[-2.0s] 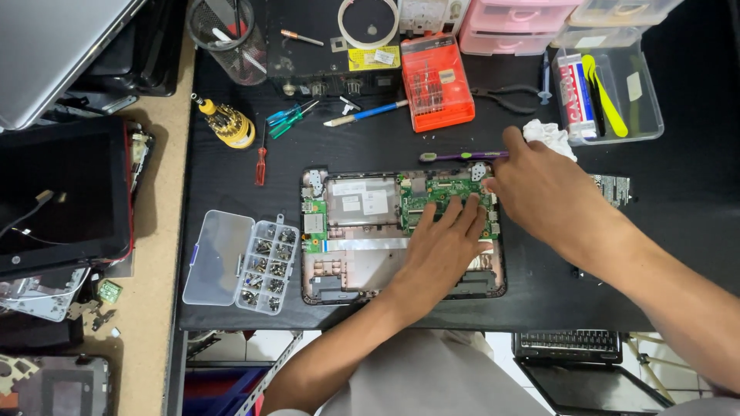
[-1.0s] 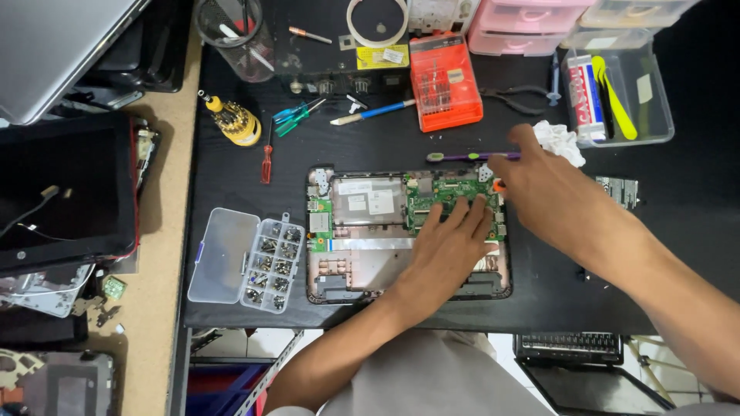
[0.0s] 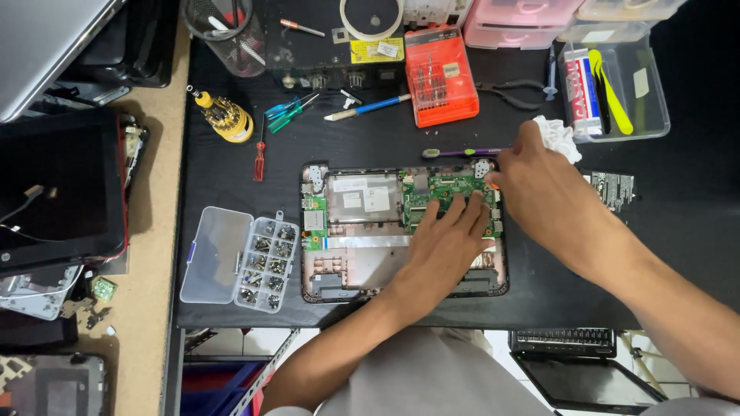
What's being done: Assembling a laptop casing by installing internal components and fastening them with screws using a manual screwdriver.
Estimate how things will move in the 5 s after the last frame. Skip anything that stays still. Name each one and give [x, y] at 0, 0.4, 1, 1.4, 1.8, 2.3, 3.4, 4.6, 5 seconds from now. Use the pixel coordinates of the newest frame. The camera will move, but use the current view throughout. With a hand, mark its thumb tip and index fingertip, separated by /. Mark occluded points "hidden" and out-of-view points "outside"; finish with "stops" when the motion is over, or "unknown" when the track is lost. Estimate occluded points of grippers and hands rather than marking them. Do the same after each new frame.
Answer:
orange and black screwdriver: [494, 183] [499, 184] [538, 221] [427, 275] [425, 271] [391, 267] [290, 224] [279, 231] [338, 220]
left hand: [490, 243]/[483, 204] [488, 242]/[483, 206] [442, 245]/[432, 209] [364, 303]/[373, 298] [286, 248]/[272, 231] [252, 293]/[251, 283] [298, 260]/[275, 237] [291, 260]/[273, 242] [268, 254]/[267, 246]
right hand: [491, 179]/[522, 191] [491, 184]/[533, 178] [521, 221]/[521, 210] [419, 274]/[414, 270] [423, 263]/[416, 265] [384, 270]/[386, 258] [284, 230]/[287, 214] [273, 240]/[275, 225] [331, 220]/[344, 210]

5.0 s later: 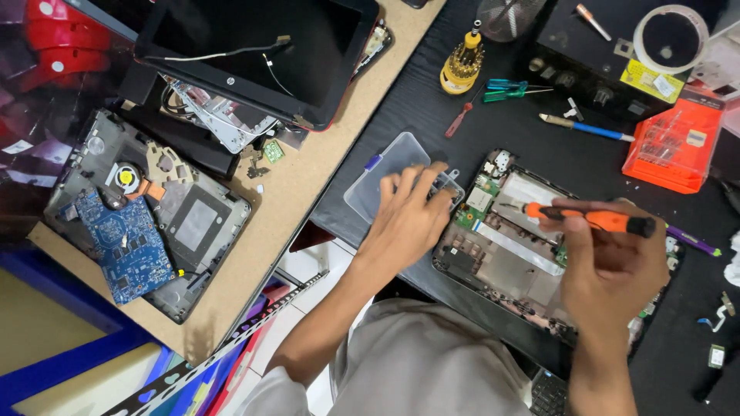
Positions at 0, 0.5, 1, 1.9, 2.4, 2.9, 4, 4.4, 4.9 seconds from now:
orange and black screwdriver: [582, 216] [629, 261] [646, 281] [621, 282] [576, 272] [501, 236] [418, 220] [421, 211] [433, 212]
left hand: [441, 204]/[446, 197] [434, 192]/[444, 192] [421, 202]/[454, 186] [435, 185]/[437, 195] [422, 199]/[442, 198] [374, 225]/[376, 223] [352, 226]/[376, 228] [361, 231]/[379, 222] [385, 224]/[381, 225]
right hand: [576, 213]/[594, 211] [627, 259]/[643, 259] [643, 278]/[657, 276] [619, 282]/[631, 280] [577, 270]/[604, 260] [508, 233]/[554, 233] [413, 235]/[432, 220] [419, 222]/[455, 210] [427, 221]/[467, 209]

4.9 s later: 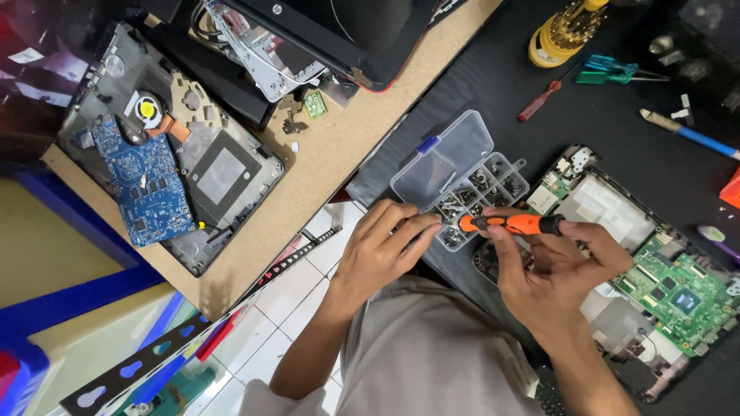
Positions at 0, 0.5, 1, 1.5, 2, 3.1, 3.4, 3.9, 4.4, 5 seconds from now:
orange and black screwdriver: [506, 224] [516, 218] [587, 231] [723, 371] outside outside outside outside outside outside
tiny metal screw: hidden hidden hidden [573, 294] [657, 327] outside outside outside outside hidden
left hand: [438, 221]/[434, 221] [440, 231]/[444, 229] [459, 228]/[461, 226] [562, 281]/[570, 288] [641, 316]/[653, 325] outside [739, 378]/outside [723, 364]/outside outside outside
right hand: [493, 230]/[558, 233] [507, 221]/[566, 227] [579, 226]/[655, 249] [724, 367]/outside outside outside outside outside outside outside

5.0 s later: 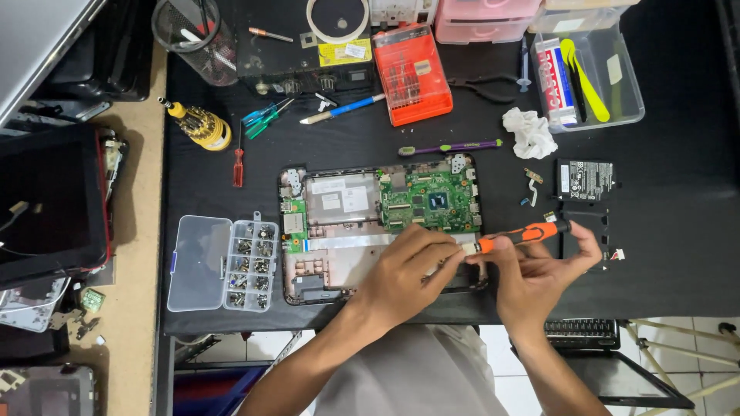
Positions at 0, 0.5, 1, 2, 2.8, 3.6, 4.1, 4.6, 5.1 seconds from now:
orange and black screwdriver: [517, 236] [520, 172] [504, 164] [482, 168] [468, 177] [472, 176] stops
left hand: [459, 252]/[461, 255] [475, 227]/[458, 198] [473, 221]/[457, 195] [464, 228]/[455, 195] stops
right hand: [502, 243]/[567, 228] [497, 181]/[567, 157] [485, 178]/[534, 155] [474, 177]/[497, 169] [494, 173]/[496, 188] [486, 184]/[491, 176] [482, 181]/[482, 167] [486, 186]/[491, 179] [476, 181]/[477, 167]

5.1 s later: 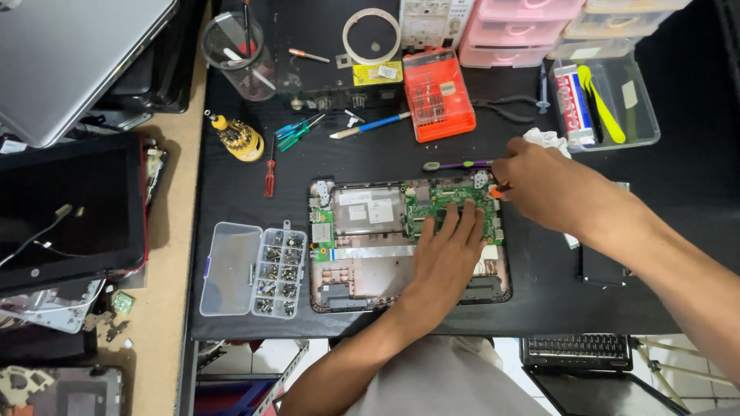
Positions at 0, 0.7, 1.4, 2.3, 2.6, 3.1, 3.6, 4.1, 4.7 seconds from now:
orange and black screwdriver: [497, 191] [497, 193] [524, 187] [499, 191] [495, 191] [497, 193] [506, 188] stops
right hand: [499, 196]/[499, 183] [500, 190]/[517, 189] [512, 189]/[540, 206] [493, 192]/[523, 196] [496, 178]/[509, 180] [492, 191]/[493, 181] [496, 200]/[516, 195] [504, 195]/[514, 189] [508, 204]/[503, 200]

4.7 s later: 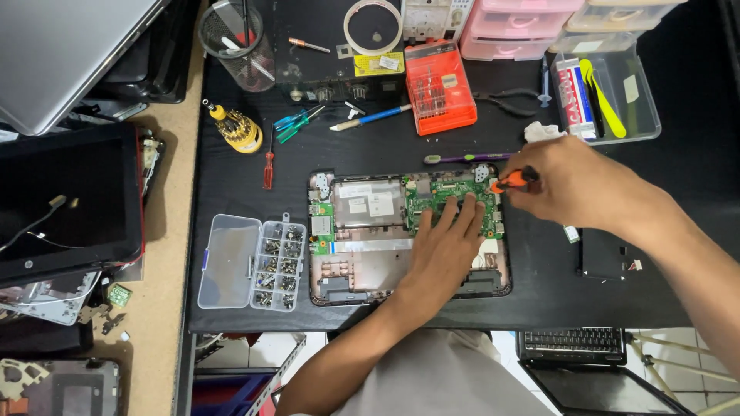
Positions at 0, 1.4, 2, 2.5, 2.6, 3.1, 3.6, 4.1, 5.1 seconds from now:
orange and black screwdriver: [512, 179] [500, 187] [538, 188] [493, 263] [477, 265] [409, 280] [376, 297] [380, 308] [379, 287]
left hand: [479, 240]/[479, 203] [479, 240]/[480, 204] [473, 243]/[476, 206] [417, 265]/[432, 255] [394, 273]/[402, 266] [258, 308]/[255, 300] [316, 306]/[315, 305] [317, 329]/[329, 323] [232, 286]/[227, 283]
right hand: [512, 197]/[507, 193] [499, 179]/[512, 162] [527, 194]/[525, 179] [481, 268]/[481, 246] [466, 270]/[464, 250] [401, 285]/[398, 269] [369, 304]/[368, 285] [367, 316]/[365, 301] [374, 283]/[385, 279]

